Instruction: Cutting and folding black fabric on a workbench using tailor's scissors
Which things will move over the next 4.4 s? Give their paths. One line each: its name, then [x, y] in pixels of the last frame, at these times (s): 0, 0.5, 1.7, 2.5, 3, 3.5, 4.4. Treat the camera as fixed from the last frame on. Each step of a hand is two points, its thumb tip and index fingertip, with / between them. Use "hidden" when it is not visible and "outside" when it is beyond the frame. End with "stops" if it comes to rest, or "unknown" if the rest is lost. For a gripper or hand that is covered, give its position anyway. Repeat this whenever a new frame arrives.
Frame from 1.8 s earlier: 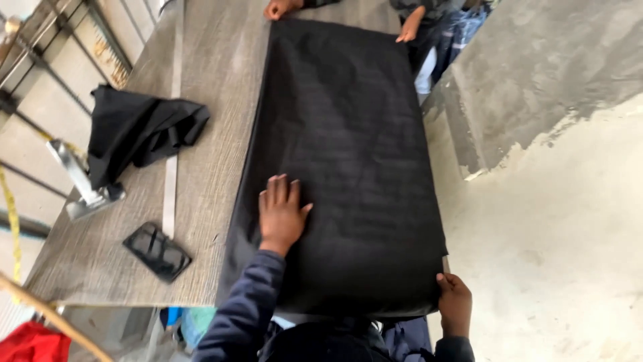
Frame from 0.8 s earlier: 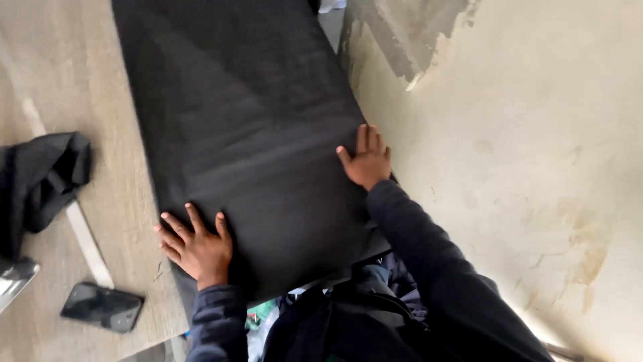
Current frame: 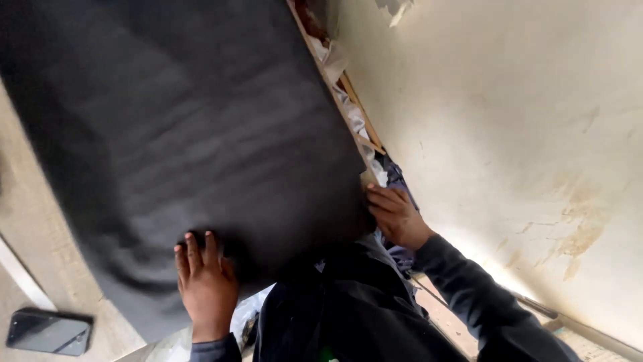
black-handled tailor's scissors: hidden hidden [415, 145] [386, 170] [379, 163] [364, 165] [350, 173]
left hand: [222, 260]/[204, 234] [271, 200]/[229, 217] [354, 205]/[323, 209] [349, 210]/[344, 205] [351, 209]/[346, 200] [360, 206]/[349, 199] [279, 215]/[243, 203]
right hand: [375, 212]/[369, 210] [382, 186]/[374, 183] [456, 142]/[451, 130] [412, 173]/[420, 169] [406, 166]/[416, 154] [391, 169]/[397, 160] [380, 175]/[386, 163]

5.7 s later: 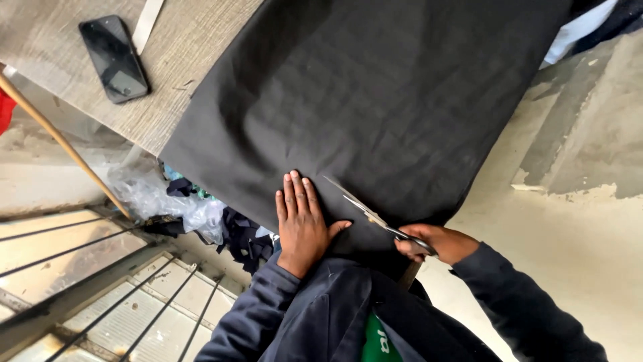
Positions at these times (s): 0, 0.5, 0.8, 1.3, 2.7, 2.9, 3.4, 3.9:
black-handled tailor's scissors: [380, 221] [362, 207] [358, 207] [338, 194] [306, 174] [287, 160] [266, 150] [252, 142]
left hand: [353, 227]/[307, 179] [351, 225]/[301, 183] [341, 218]/[297, 186] [274, 158]/[235, 114] [229, 147]/[213, 117] [229, 147]/[211, 118] [227, 148]/[205, 120] [228, 150]/[205, 124]
right hand: [400, 243]/[400, 248] [381, 231]/[392, 235] [373, 233]/[383, 233] [352, 209]/[364, 219] [316, 187]/[327, 198] [301, 175]/[313, 188] [279, 164]/[292, 179] [262, 156]/[277, 172]

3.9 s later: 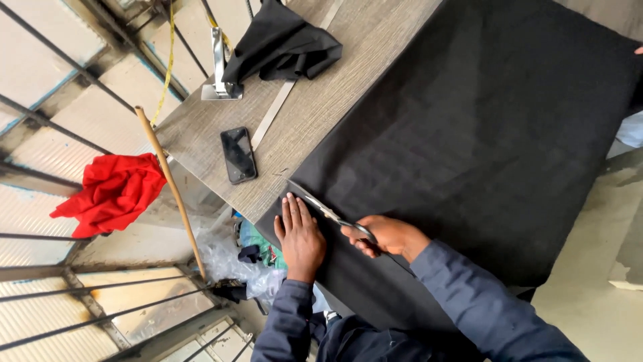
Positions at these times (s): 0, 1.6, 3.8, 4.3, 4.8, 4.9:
black-handled tailor's scissors: [334, 216] [394, 304] [416, 305] stops
black fabric sheet: [362, 284] [336, 338] hidden hidden outside outside
left hand: [315, 221]/[299, 200] outside [376, 207]/[375, 184] [380, 203]/[359, 172] [512, 253]/[513, 226] outside
right hand: [342, 228]/[353, 242] [426, 337]/[423, 313] unknown

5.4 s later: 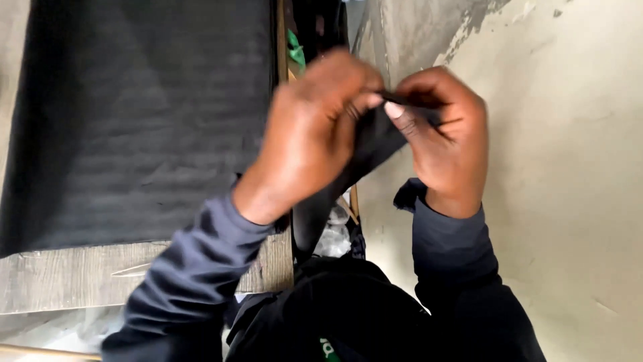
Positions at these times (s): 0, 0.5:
black fabric sheet: [357, 161] [400, 159]
left hand: [367, 84]/[374, 95] [421, 29]/[406, 34]
right hand: [385, 102]/[395, 105] [433, 44]/[473, 101]

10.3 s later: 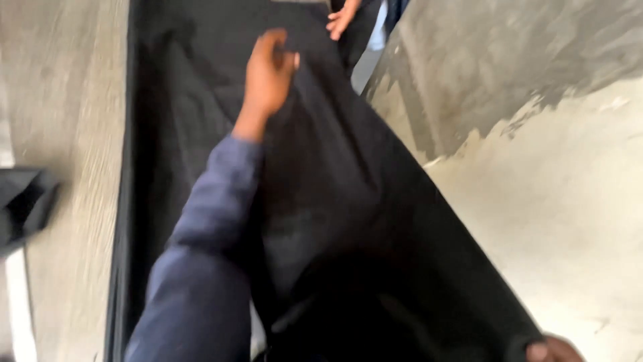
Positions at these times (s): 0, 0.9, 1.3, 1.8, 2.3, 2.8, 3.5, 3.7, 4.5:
black fabric sheet: [362, 231] [348, 274] [364, 291] [365, 301] [277, 212] [253, 214] [248, 224] [251, 232] [251, 244]
left hand: [293, 64]/[286, 43] [216, 324]/[223, 315] outside outside [145, 307]/[148, 305] [124, 316]/[119, 321] [135, 332]/[98, 346] [120, 341]/[111, 349] [127, 360]/outside
right hand: [571, 332]/[559, 330] outside [615, 321]/[598, 309] [585, 357]/[570, 335] [469, 265]/[470, 266] [389, 298]/[390, 298] [375, 313]/[376, 317] [379, 308]/[380, 311] [379, 315]/[387, 307]

